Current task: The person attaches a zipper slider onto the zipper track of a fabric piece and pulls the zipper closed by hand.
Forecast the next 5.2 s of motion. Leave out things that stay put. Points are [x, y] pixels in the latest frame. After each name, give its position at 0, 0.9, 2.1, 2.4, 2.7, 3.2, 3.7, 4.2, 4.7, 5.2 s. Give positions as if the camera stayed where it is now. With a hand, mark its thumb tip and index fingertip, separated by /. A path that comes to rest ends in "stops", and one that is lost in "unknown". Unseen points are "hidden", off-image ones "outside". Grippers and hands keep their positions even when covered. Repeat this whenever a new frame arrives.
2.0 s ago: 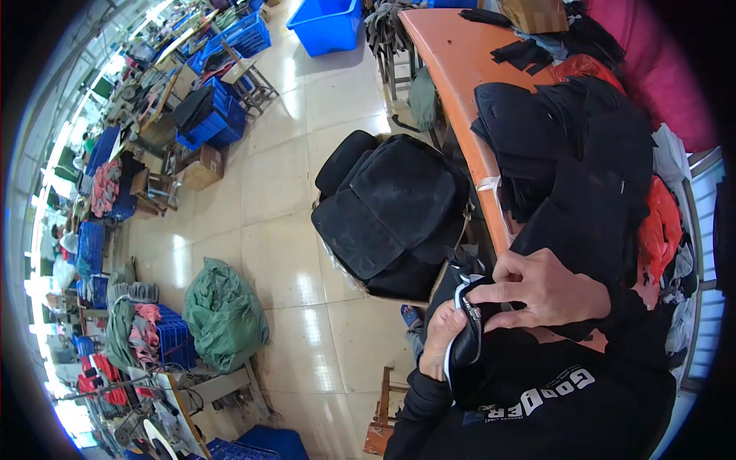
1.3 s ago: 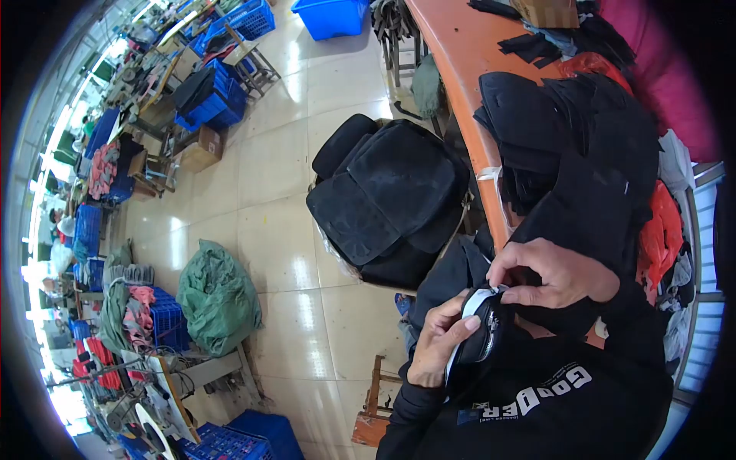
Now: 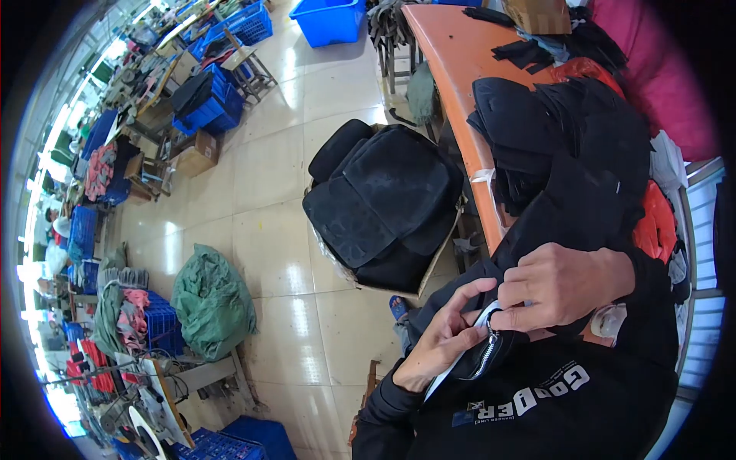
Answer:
black fabric piece with zipper: [477, 328] [458, 306] [456, 263] [449, 288] [448, 288] [448, 280] [458, 288] [457, 298] [469, 299] [460, 302]
left hand: [489, 328]/[490, 278] [462, 314]/[463, 286] [483, 303]/[472, 286] [488, 306]/[479, 290] [486, 310]/[481, 293] [474, 312]/[475, 296] [475, 327]/[480, 312] [475, 336]/[476, 323] [474, 349]/[483, 328] [475, 357]/[477, 348]
right hand: [513, 317]/[508, 316] [496, 302]/[485, 300] [495, 280]/[501, 277] [501, 277]/[503, 274] [503, 291]/[504, 282] [502, 292]/[502, 289] [501, 306]/[500, 302] [497, 317]/[497, 311] [500, 328]/[502, 322] [490, 352]/[494, 338]

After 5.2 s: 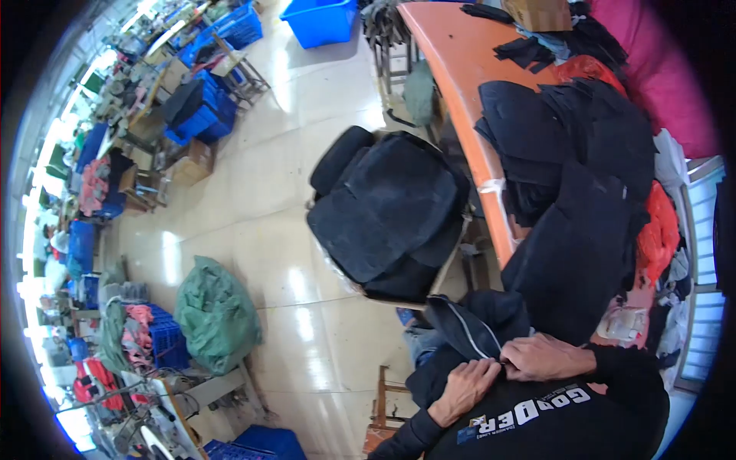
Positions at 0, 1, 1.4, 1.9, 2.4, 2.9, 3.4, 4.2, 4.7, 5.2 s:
black fabric piece with zipper: [477, 324] [484, 289] [463, 274] [454, 348] [369, 360] [193, 337] [164, 296] [139, 210] [135, 180] [152, 103]
left hand: [492, 376]/[494, 367] [508, 342]/[503, 326] [479, 331]/[466, 310] [448, 364]/[438, 344] [364, 383]/[358, 367] [214, 363]/[201, 357] [166, 318]/[160, 312] [135, 235]/[134, 232] [130, 195]/[131, 191] [141, 122]/[142, 117]
right hand: [507, 372]/[511, 359] [501, 312]/[505, 301] [490, 315]/[495, 305] [477, 331]/[472, 323] [381, 371]/[374, 367] [217, 350]/[212, 350] [167, 309]/[165, 306] [131, 227]/[128, 223] [132, 191]/[129, 184] [142, 113]/[139, 108]

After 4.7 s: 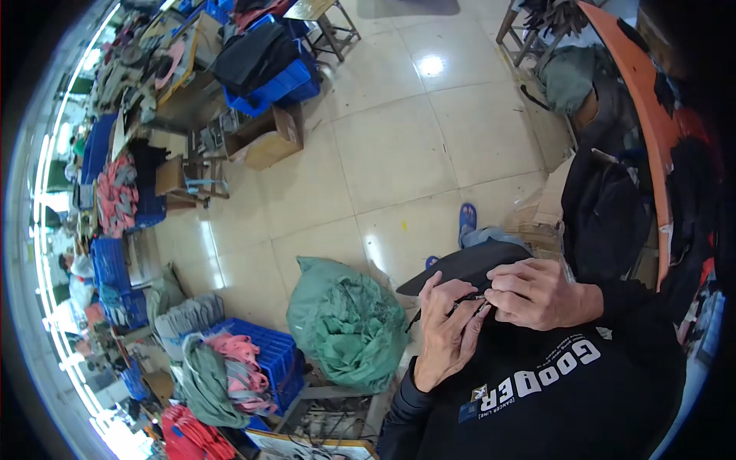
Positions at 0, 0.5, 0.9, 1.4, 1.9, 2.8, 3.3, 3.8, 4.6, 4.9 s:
black fabric piece with zipper: [471, 268] [457, 50] [422, 17] [383, 21] [411, 8] [399, 14] [403, 0] [405, 1] [435, 12] [435, 13]
left hand: [481, 311]/[481, 300] [465, 103]/[468, 88] [415, 63]/[416, 50] [399, 56]/[406, 37] [418, 43]/[420, 26] [435, 41]/[439, 30] [403, 22]/[401, 21] [405, 15]/[401, 18] [442, 32]/[427, 30] [447, 44]/[436, 41]
right hand: [494, 303]/[493, 294] [504, 89]/[494, 65] [437, 24]/[431, 18] [409, 32]/[412, 29] [424, 18]/[428, 19] [447, 30]/[451, 33] [412, 11]/[411, 5] [422, 17]/[419, 11] [466, 36]/[459, 35] [472, 48]/[461, 47]

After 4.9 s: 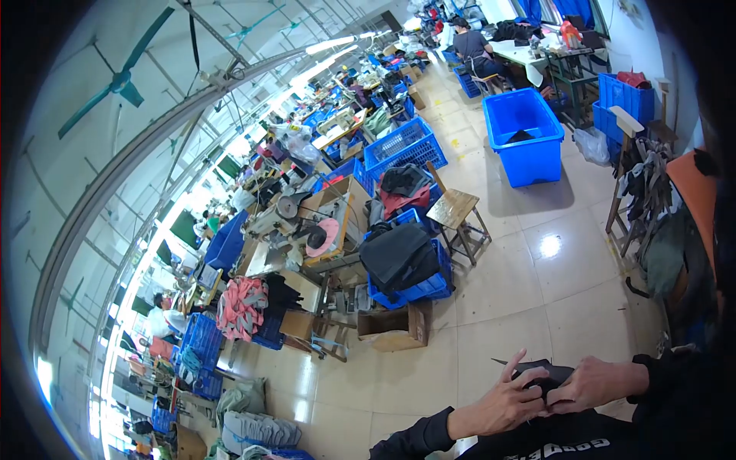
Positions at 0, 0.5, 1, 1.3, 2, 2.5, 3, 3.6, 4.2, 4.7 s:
black fabric piece with zipper: [545, 377] [540, 386] [525, 346] [523, 345] [532, 353] [533, 377] [513, 365] [500, 372] [517, 365] [532, 370]
left hand: [540, 413]/[535, 408] [530, 398]/[526, 391] [539, 373]/[519, 354] [539, 368]/[523, 349] [541, 356]/[533, 338] [552, 371]/[535, 363] [557, 368]/[538, 369] [559, 375]/[544, 380] [547, 413]/[538, 403] [538, 430]/[532, 424]
right hand: [554, 413]/[550, 406] [542, 398]/[537, 385] [534, 361]/[539, 346] [538, 363]/[541, 347] [548, 367]/[549, 351] [546, 386]/[548, 371] [547, 395]/[549, 378] [551, 404]/[562, 389] [562, 397]/[556, 392] [560, 412]/[547, 413]

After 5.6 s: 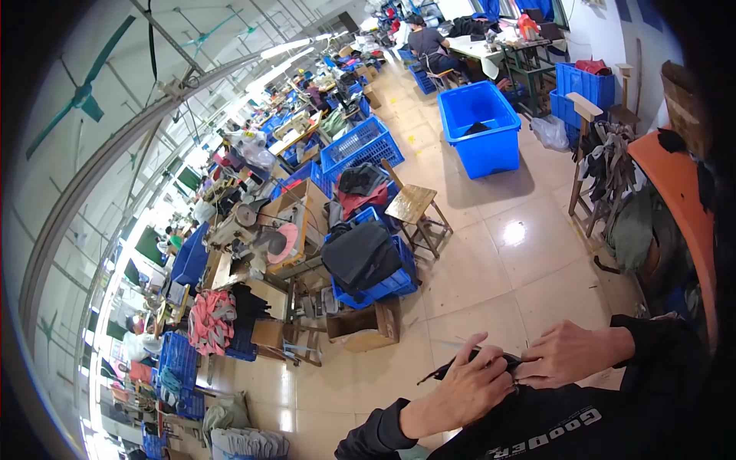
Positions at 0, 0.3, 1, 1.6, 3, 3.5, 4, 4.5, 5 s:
black fabric piece with zipper: [497, 365] [509, 351] [514, 359] [494, 330] [505, 363] [506, 349] [508, 340] [513, 343] [523, 342]
left hand: [508, 391]/[503, 381] [504, 401]/[499, 396] [515, 399]/[515, 391] [521, 369]/[500, 351] [523, 377]/[516, 356] [538, 384]/[520, 382] [538, 388]/[524, 385] [528, 395]/[524, 380] [525, 397]/[516, 388]
right hand: [526, 383]/[523, 374] [518, 400]/[521, 387] [528, 404]/[542, 389] [518, 354]/[527, 339] [532, 382]/[531, 368] [544, 386]/[543, 373] [548, 398]/[539, 387] [542, 386]/[543, 372] [539, 395]/[541, 379]

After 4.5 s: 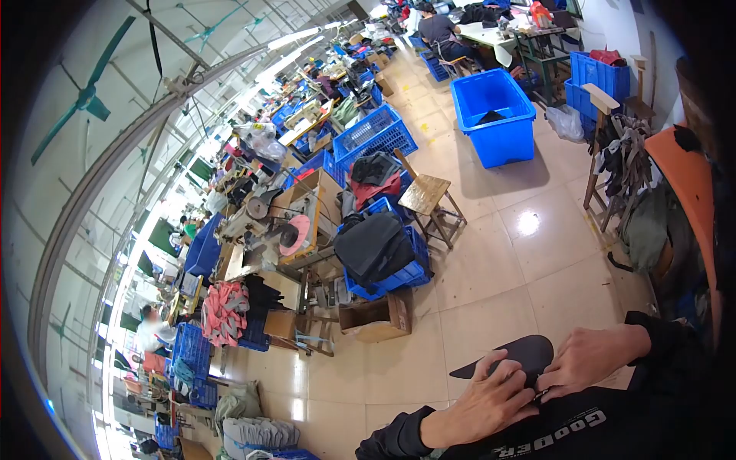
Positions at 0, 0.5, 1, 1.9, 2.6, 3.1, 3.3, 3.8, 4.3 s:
black fabric piece with zipper: [521, 356] [531, 356] [526, 370] [526, 368] [515, 369] [516, 368] [517, 369] [503, 368] [504, 364]
left hand: [532, 410]/[528, 395] [528, 412]/[520, 402] [533, 410]/[519, 409] [530, 405]/[520, 403] [534, 393]/[523, 397] [539, 393]/[531, 397] [531, 390]/[520, 397] [521, 390]/[500, 391] [520, 404]/[507, 394]
right hand: [546, 402]/[548, 387] [542, 411]/[546, 395] [541, 413]/[538, 398] [542, 418]/[543, 405] [536, 413]/[536, 398] [538, 414]/[531, 398] [535, 413]/[529, 398] [525, 390]/[524, 380] [531, 389]/[525, 386]

